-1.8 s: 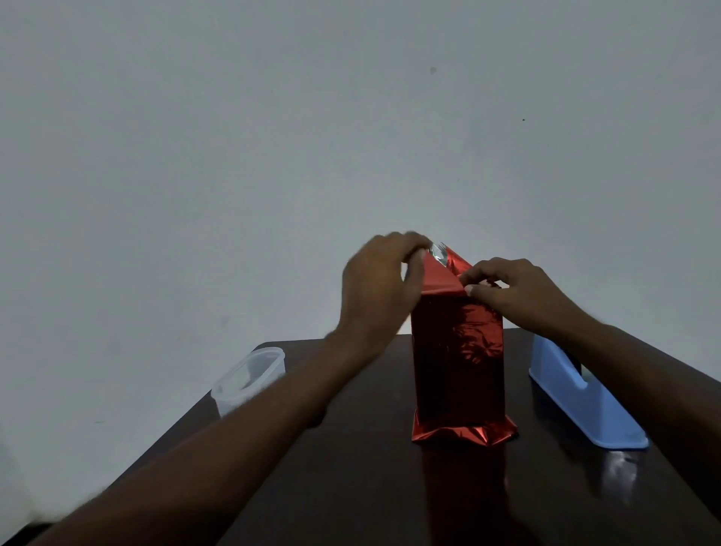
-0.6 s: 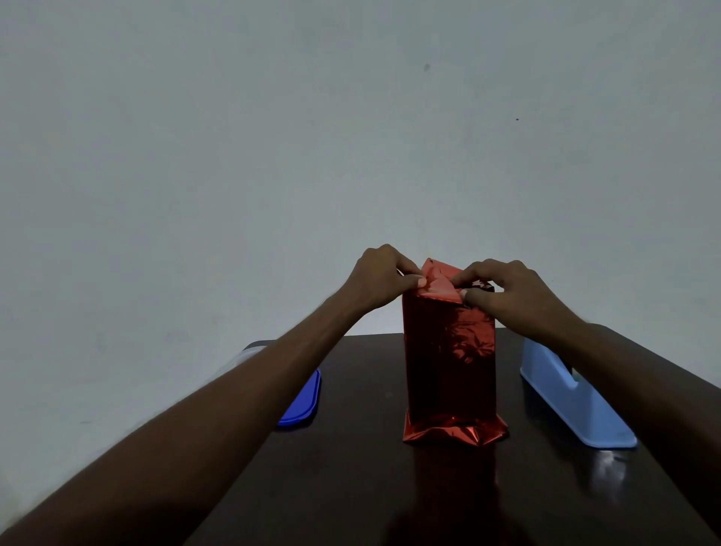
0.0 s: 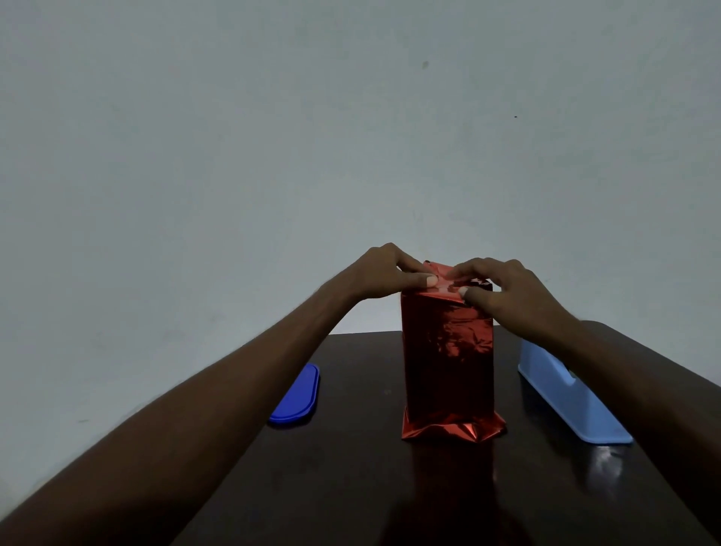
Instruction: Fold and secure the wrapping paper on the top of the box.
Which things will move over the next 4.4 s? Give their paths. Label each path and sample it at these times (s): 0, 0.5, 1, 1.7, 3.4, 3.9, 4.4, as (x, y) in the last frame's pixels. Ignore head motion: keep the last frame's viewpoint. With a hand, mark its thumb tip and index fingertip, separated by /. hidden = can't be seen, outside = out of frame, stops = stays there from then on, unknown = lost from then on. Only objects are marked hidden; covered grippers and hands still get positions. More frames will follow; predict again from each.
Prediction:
left hand: (436, 277)/(437, 273) (447, 289)/(445, 277) (430, 265)/(426, 270) (450, 284)/(449, 278) stops
right hand: (461, 289)/(450, 275) (469, 281)/(446, 270) (467, 285)/(449, 287) (471, 286)/(448, 284) (588, 340)/(603, 345) (612, 376)/(615, 372) (616, 371)/(628, 373)

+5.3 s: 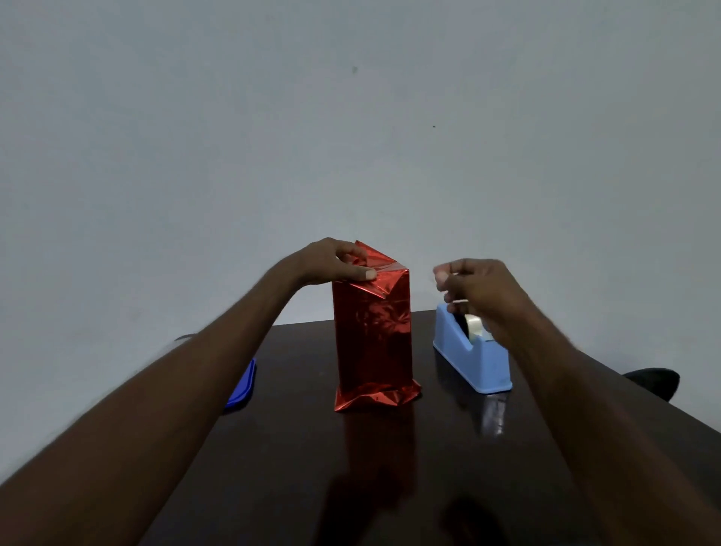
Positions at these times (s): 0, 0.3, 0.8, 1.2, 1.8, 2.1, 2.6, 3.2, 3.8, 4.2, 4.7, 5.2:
piece of clear tape: (437, 276) (387, 253) (361, 263) (363, 266) hidden hidden hidden hidden hidden hidden hidden hidden
left hand: (372, 272)/(368, 256) (372, 273)/(359, 248) (370, 272)/(356, 245) (370, 271)/(356, 248) (373, 282)/(356, 248) (358, 246)/(355, 251) (337, 251)/(333, 255) (347, 246)/(341, 236) (330, 243)/(335, 246) (355, 266)/(360, 238) (369, 213)/(365, 213) (374, 244)/(374, 229)
right hand: (440, 284)/(435, 282) (385, 252)/(386, 244) (365, 265)/(372, 263) (361, 268)/(397, 256) (365, 270)/(377, 280) (356, 265)/(375, 276) (370, 261)/(372, 270) (386, 240)/(386, 250) (334, 283)/(362, 272) (380, 278)/(383, 269) (385, 261)/(397, 281) (380, 266)/(392, 280)

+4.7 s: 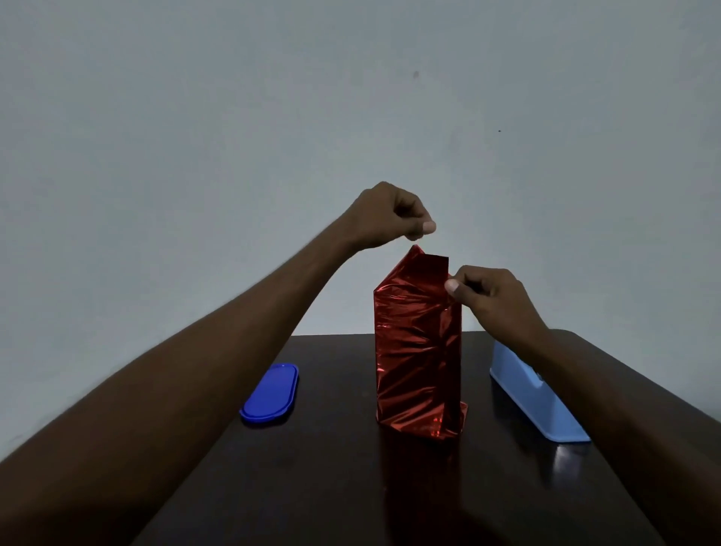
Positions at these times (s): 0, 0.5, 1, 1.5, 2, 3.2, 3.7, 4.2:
left hand: (432, 228)/(427, 227) (435, 262)/(435, 245) (435, 261)/(447, 256) (436, 261)/(433, 257) (430, 261)/(426, 260) (412, 272)/(387, 278) (412, 276)/(388, 279) (408, 280)/(397, 282)
right hand: (447, 281)/(459, 304) (441, 286)/(454, 302) (441, 282)/(448, 298) (443, 282)/(447, 292) (436, 276)/(441, 292) (443, 279)/(432, 282) stops

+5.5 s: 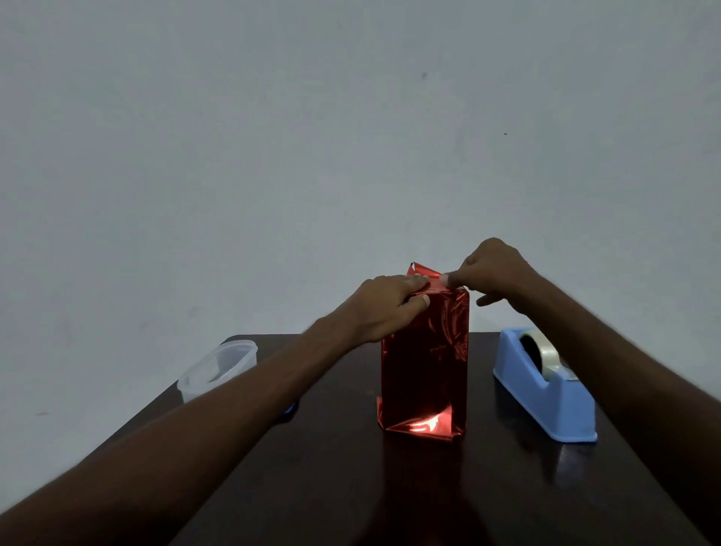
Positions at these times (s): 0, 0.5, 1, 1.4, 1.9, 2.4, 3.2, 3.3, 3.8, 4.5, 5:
box wrapped in red foil paper: (425, 358) (426, 357) (426, 356) (426, 356) (426, 355) (426, 353) (441, 346) stops
piece of clear tape: hidden hidden hidden hidden hidden hidden hidden hidden hidden (582, 390) (569, 360)
left hand: (423, 294)/(427, 276) (425, 294)/(427, 274) (430, 293)/(427, 274) (428, 296)/(424, 274) (432, 292)/(418, 281) (447, 310)/(433, 281) (462, 319)/(444, 277) stops
right hand: (447, 286)/(463, 289) (452, 286)/(461, 289) (452, 283)/(466, 293) (451, 286)/(453, 279) (454, 283)/(446, 283) (457, 279)/(457, 282) (579, 366)/(580, 366) (573, 369)/(579, 366) (582, 355)/(584, 363) (579, 385)/(582, 398) (568, 362)/(567, 370)

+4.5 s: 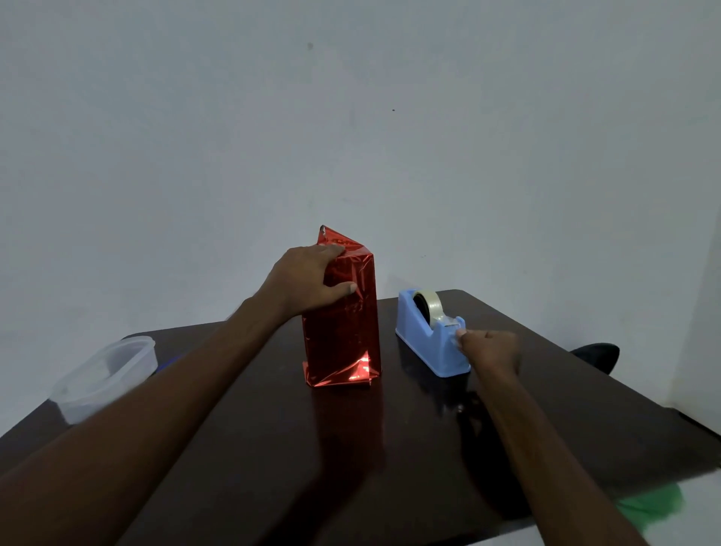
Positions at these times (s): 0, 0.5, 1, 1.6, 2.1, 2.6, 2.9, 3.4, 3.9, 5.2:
piece of clear tape: (457, 333) (443, 309) (356, 237) (354, 250) (350, 249) (352, 246) (353, 248) (355, 251) hidden hidden
left hand: (355, 285)/(341, 248) (353, 285)/(339, 247) (352, 286)/(340, 244) (352, 286)/(341, 251) (350, 285)/(341, 255) (349, 285)/(341, 244) (349, 287)/(342, 243) (349, 285)/(339, 247) (349, 285)/(344, 247) (445, 346)/(424, 288)
right hand: (455, 330)/(458, 340) (443, 311)/(441, 318) (354, 234)/(361, 235) (349, 245)/(357, 246) (349, 250)/(360, 249) (351, 242)/(359, 242) (354, 245)/(363, 242) (360, 251)/(360, 257) (353, 251)/(363, 260) (452, 320)/(457, 320)

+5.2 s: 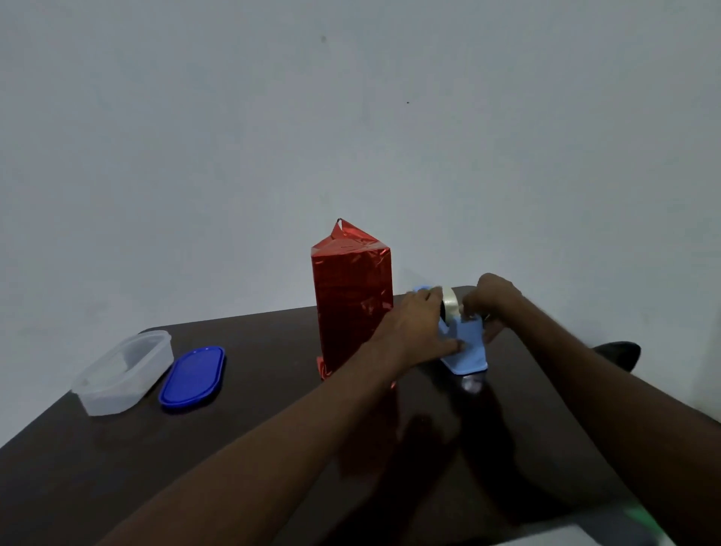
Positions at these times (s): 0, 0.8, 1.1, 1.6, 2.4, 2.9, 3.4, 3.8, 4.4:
piece of clear tape: hidden hidden (475, 327) (467, 306) (349, 220) (332, 229) (332, 241) (330, 247) (327, 247)
left hand: (464, 343)/(441, 284) (477, 363)/(441, 287) (470, 370)/(440, 287) (418, 305)/(431, 278) (340, 220)/(333, 196) (328, 229)/(316, 210) (333, 240)/(319, 218) (331, 247)/(317, 229) (327, 252)/(320, 249)
right hand: (470, 317)/(476, 317) (473, 327)/(480, 339) (470, 326)/(483, 342) (469, 309)/(466, 313) (361, 221)/(356, 225) (368, 233)/(353, 231) (373, 239)/(358, 225) (373, 238)/(356, 228) (371, 240)/(356, 233)

